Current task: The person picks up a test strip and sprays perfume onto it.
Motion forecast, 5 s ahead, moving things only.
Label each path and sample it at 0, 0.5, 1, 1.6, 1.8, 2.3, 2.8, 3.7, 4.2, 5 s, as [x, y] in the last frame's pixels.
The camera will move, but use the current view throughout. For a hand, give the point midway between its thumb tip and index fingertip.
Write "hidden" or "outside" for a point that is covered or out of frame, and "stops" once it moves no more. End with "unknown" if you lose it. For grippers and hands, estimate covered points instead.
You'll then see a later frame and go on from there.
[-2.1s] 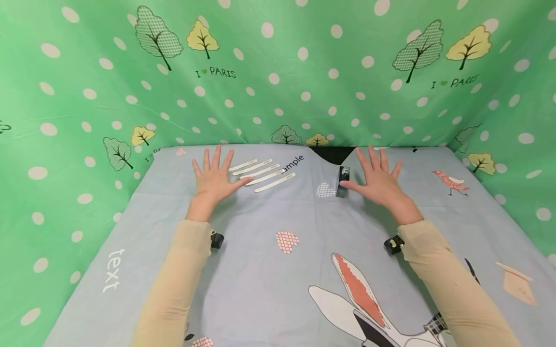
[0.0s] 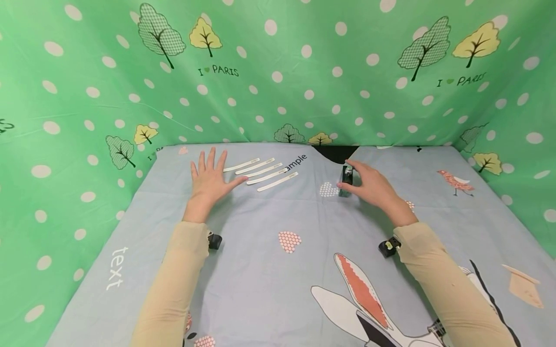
left hand: [231, 163] [228, 162] [224, 159] [223, 160] [222, 161] [221, 163] [220, 165] [216, 170] stops

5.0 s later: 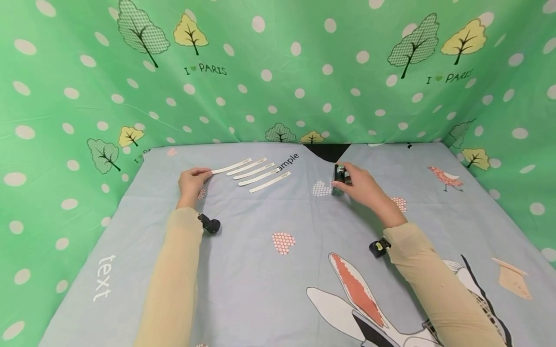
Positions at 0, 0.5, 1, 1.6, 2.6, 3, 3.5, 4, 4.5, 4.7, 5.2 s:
white paper test strip: [231, 167] [232, 166] [229, 166] [228, 163] [235, 162] [238, 159] [241, 159] [243, 160] stops
left hand: [205, 171] [205, 171] [202, 172] [200, 171] [207, 169] [208, 166] [212, 167] stops

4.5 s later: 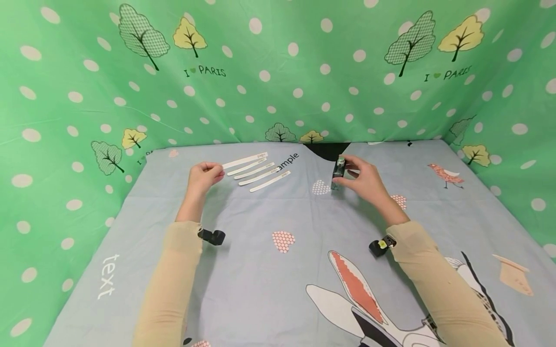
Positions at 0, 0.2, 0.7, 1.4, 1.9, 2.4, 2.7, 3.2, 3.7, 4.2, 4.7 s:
white paper test strip: [244, 160] [246, 160] [246, 161] [247, 161] [249, 161] [251, 163] [253, 164] [256, 163] [258, 162] [261, 162] [264, 162]
left hand: [216, 168] [217, 167] [217, 167] [219, 168] [220, 168] [222, 169] [224, 170] [226, 169] [229, 168] [232, 167] [235, 168]

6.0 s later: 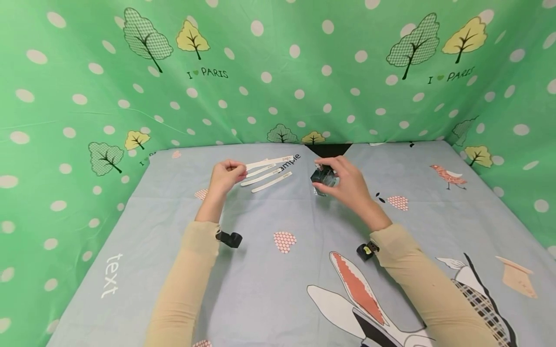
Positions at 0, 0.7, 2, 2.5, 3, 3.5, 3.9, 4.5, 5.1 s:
white paper test strip: [269, 162] [267, 161] [256, 159] [251, 160] [246, 161] [240, 164] [233, 166] [225, 170] [218, 172]
left hand: [240, 167] [238, 167] [226, 165] [221, 167] [216, 169] [211, 172] [204, 175] [197, 178] [189, 181]

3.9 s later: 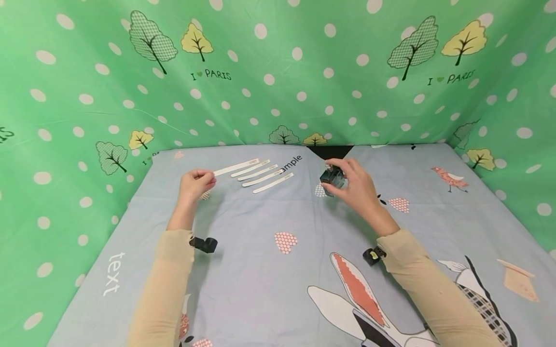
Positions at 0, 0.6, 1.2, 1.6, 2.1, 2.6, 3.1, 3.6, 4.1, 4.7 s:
white paper test strip: [235, 167] [229, 169] [223, 174] [217, 174] [211, 177] [205, 181] [201, 183] stops
left hand: [207, 175] [199, 178] [192, 181] [187, 183] [183, 186] [179, 189] [175, 192] [169, 194] [168, 191] [171, 185]

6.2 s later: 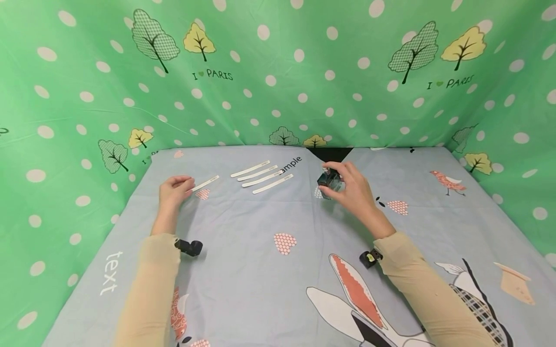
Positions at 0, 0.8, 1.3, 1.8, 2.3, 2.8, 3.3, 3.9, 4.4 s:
left hand: [186, 179] [197, 176] [201, 175] [204, 174] [210, 172] [215, 171] [220, 171] [224, 170] [227, 174]

